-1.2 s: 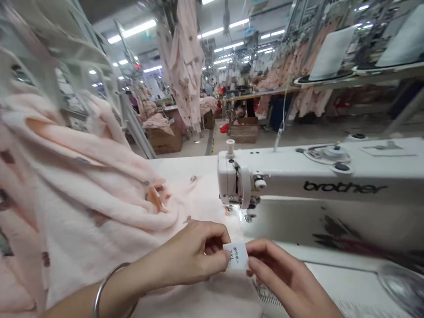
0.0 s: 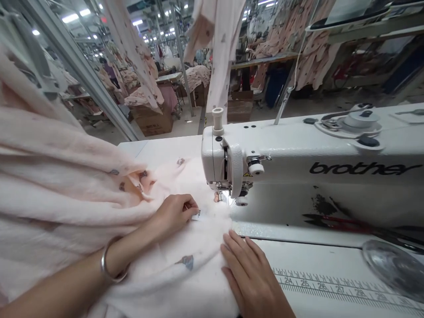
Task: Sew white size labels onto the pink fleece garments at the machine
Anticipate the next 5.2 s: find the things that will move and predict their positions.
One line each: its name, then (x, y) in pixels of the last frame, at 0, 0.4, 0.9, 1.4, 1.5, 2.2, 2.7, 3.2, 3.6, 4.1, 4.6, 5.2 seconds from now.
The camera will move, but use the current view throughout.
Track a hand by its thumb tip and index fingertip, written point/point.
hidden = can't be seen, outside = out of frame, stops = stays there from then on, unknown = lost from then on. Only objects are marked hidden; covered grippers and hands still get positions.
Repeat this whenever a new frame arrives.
pink fleece garment: (119, 216) (129, 211) (135, 211) (133, 213) (132, 212) (134, 210) (135, 206) (133, 204) (132, 204) (132, 202) (133, 202) (135, 198)
white size label: (197, 214) (224, 220) (223, 218) (223, 218) (223, 218) (224, 217) (224, 216) (220, 207) (218, 206) (217, 199) (218, 199) (219, 195)
left hand: (201, 208)/(199, 213) (223, 213)/(219, 216) (222, 213)/(219, 216) (222, 212)/(219, 215) (216, 214)/(215, 211) (208, 244)/(223, 223) (208, 246)/(224, 225) (202, 232)/(217, 214) (201, 230)/(217, 212) (202, 224)/(217, 205) (201, 222)/(216, 205) (204, 213)/(215, 199)
right hand: (230, 263)/(220, 248) (233, 235)/(231, 232) (230, 236)/(229, 221) (230, 236)/(229, 222) (230, 236)/(229, 222) (231, 235)/(230, 222) (236, 227)/(231, 219) unknown

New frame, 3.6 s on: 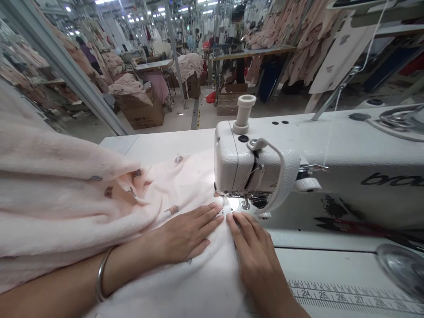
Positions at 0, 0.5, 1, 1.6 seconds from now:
pink fleece garment: (123, 219) (123, 217) (124, 216) (126, 209)
white size label: (225, 212) (223, 204) (224, 204) (225, 200)
left hand: (207, 241)/(224, 219) (207, 233)/(223, 212) (207, 232)/(223, 212) (209, 220)/(220, 203)

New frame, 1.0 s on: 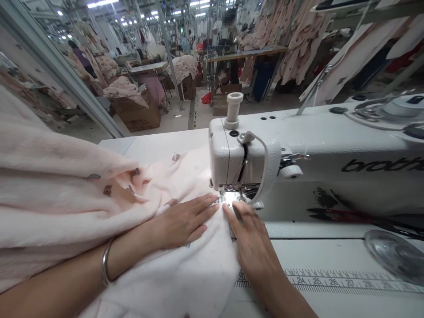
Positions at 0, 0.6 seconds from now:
left hand: (205, 228)/(220, 207) (207, 216)/(217, 200)

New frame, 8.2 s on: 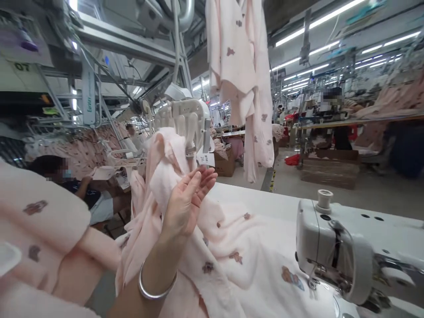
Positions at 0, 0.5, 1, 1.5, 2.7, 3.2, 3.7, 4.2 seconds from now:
pink fleece garment: (209, 252) (209, 252) (209, 252) (209, 252) (229, 250) stops
white size label: (206, 160) (205, 156) outside outside outside outside outside outside
left hand: (201, 172)/(202, 169) (200, 160)/(197, 162) outside outside (320, 315)/outside (316, 316)/outside outside/(314, 311) outside

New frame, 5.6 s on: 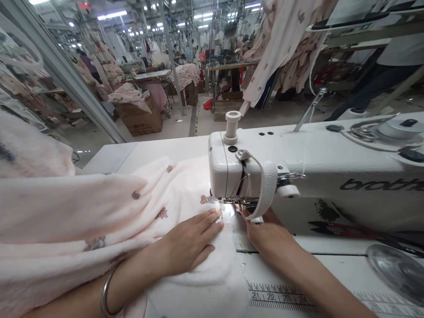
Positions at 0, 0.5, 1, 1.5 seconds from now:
white size label: (225, 215) (221, 211) (221, 210) (220, 205)
left hand: (213, 247)/(224, 227) (209, 239)/(220, 219) (208, 236)/(220, 219) (209, 224)/(219, 211)
right hand: (250, 215)/(232, 210) (246, 233)/(223, 215) (247, 236)/(224, 216) (247, 240)/(225, 216)

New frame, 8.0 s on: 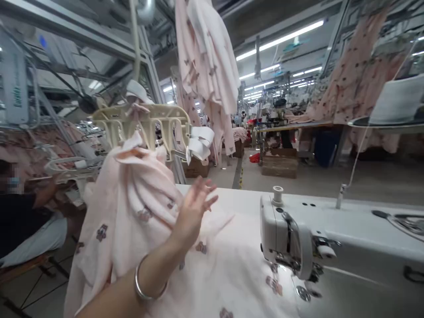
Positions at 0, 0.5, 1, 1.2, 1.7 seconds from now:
white size label: (188, 157) (188, 156) outside (273, 314) outside
left hand: (206, 188)/(205, 179) (188, 161)/(182, 161) outside (278, 317)/(265, 315) (277, 313)/outside

